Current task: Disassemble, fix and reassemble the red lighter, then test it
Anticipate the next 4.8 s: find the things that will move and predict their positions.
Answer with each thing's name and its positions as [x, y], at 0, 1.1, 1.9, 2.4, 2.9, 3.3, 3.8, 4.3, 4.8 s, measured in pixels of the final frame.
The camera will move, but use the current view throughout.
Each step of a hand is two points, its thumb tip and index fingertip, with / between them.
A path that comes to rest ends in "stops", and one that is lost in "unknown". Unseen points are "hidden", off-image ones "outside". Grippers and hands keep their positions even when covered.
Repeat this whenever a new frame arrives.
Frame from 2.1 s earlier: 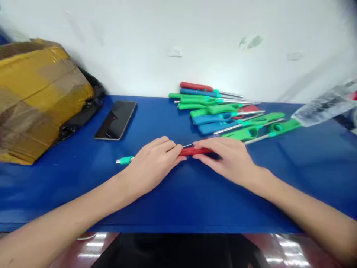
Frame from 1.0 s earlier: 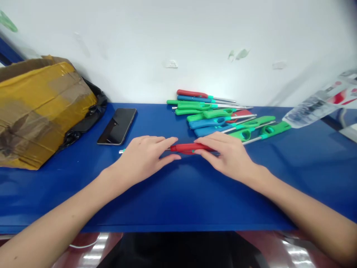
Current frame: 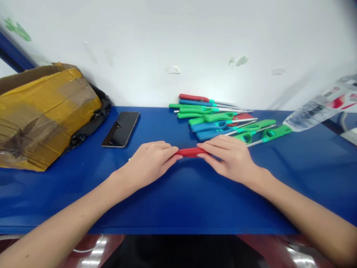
red utility lighter: [183, 153] [186, 151] [184, 146] [184, 152] [180, 153] [181, 155] [181, 152] [181, 155] [180, 137]
left hand: [181, 156]/[178, 155] [183, 156]/[182, 152] [180, 148]/[180, 149] [186, 159]/[188, 152] [186, 160]/[186, 150] [186, 162]/[186, 156] [179, 158]/[181, 148] [181, 158]/[181, 153] [184, 142]/[185, 138]
right hand: [202, 155]/[197, 148] [203, 153]/[201, 144] [204, 146]/[200, 139] [201, 155]/[196, 146] [200, 155]/[194, 151] [197, 157]/[190, 157] [198, 158]/[192, 151] [197, 159]/[190, 151] [200, 153]/[187, 138]

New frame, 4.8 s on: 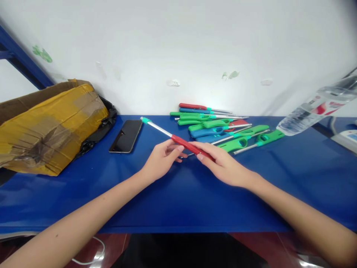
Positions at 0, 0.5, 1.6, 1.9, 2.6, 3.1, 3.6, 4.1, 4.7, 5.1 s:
red utility lighter: [181, 142] [181, 153] [182, 168] [182, 168] [182, 168] [182, 168] [182, 168] [182, 159] stops
black smartphone: [126, 136] [126, 136] [171, 130] [175, 128] [167, 132] [141, 141] [141, 142] [128, 141] stops
left hand: [185, 147]/[185, 143] [171, 148]/[170, 147] [179, 121]/[172, 124] [162, 114]/[168, 116] [158, 126]/[161, 119] [137, 129]/[137, 129] [153, 142]/[134, 125] [173, 157]/[174, 146] [182, 164]/[179, 164] [180, 163]/[178, 161]
right hand: [199, 156]/[188, 144] [204, 159]/[193, 151] [167, 140]/[168, 128] [171, 149]/[174, 129] [180, 145]/[182, 126] [195, 175]/[188, 159] [192, 169]/[186, 155] [193, 162]/[186, 160] [188, 161]/[182, 162] [190, 159]/[184, 158]

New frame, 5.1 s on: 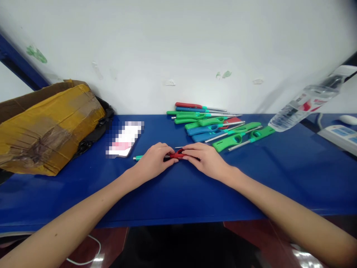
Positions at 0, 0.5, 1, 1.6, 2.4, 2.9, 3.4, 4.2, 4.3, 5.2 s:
left hand: [178, 160]/[175, 158] [175, 157]/[173, 155] [176, 154]/[178, 151] [176, 157]/[173, 156] [177, 156]/[171, 158] [179, 157]/[173, 157] stops
right hand: [186, 156]/[180, 155] [192, 154]/[183, 152] [190, 155]/[182, 153] [188, 157]/[185, 155] [188, 158]/[186, 159] [189, 157]/[187, 157] [190, 156]/[186, 158] [198, 169]/[188, 159] [199, 169]/[187, 158] [196, 171]/[186, 157]

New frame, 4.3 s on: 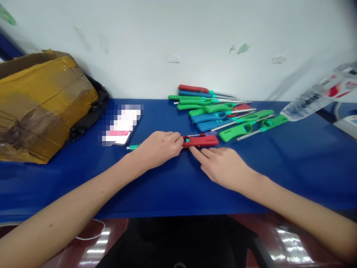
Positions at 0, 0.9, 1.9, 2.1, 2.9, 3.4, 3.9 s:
right hand: [204, 159]/[191, 147] [200, 161]/[189, 146] [200, 164]/[189, 148] [200, 165]/[190, 152] [201, 157]/[191, 147] [203, 160]/[188, 148] [202, 157]/[195, 146]

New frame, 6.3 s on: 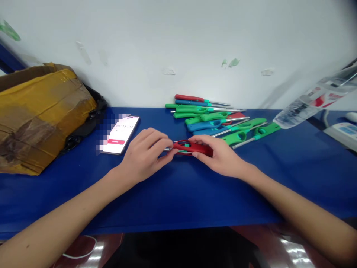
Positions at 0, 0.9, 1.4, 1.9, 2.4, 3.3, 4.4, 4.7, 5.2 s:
red utility lighter: [180, 147] [177, 151] [176, 152] [176, 153] [176, 155] [177, 151] [176, 150] stops
left hand: [173, 150]/[171, 148] [171, 156]/[175, 149] [172, 158]/[175, 151] [173, 160]/[175, 151] [172, 163]/[176, 152] [178, 165]/[178, 150] [177, 165]/[175, 149] [176, 150]/[176, 140] [176, 146]/[178, 148]
right hand: [195, 152]/[189, 143] [198, 169]/[189, 152] [204, 166]/[193, 166] [202, 167]/[194, 162] [201, 173]/[194, 168] [206, 155]/[199, 154] [183, 148]/[178, 149] [186, 146]/[180, 146] [187, 151]/[183, 142]

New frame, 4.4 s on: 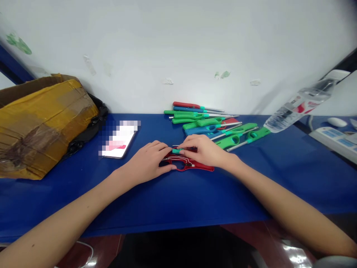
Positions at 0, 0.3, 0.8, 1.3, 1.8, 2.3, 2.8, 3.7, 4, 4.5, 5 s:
left hand: [176, 167]/[173, 153] [175, 153]/[175, 144] [174, 150]/[176, 151] [173, 147]/[177, 142] [177, 171]/[181, 163] [166, 164]/[169, 159] [167, 165]/[171, 163] stops
right hand: [181, 152]/[176, 152] [184, 150]/[178, 149] [185, 154]/[181, 146] [189, 155]/[183, 150] [196, 169]/[190, 165] [199, 166]/[191, 165] [199, 161]/[191, 158] [200, 159]/[192, 157] [200, 158]/[193, 156] [206, 149]/[196, 149] [200, 156]/[195, 155]

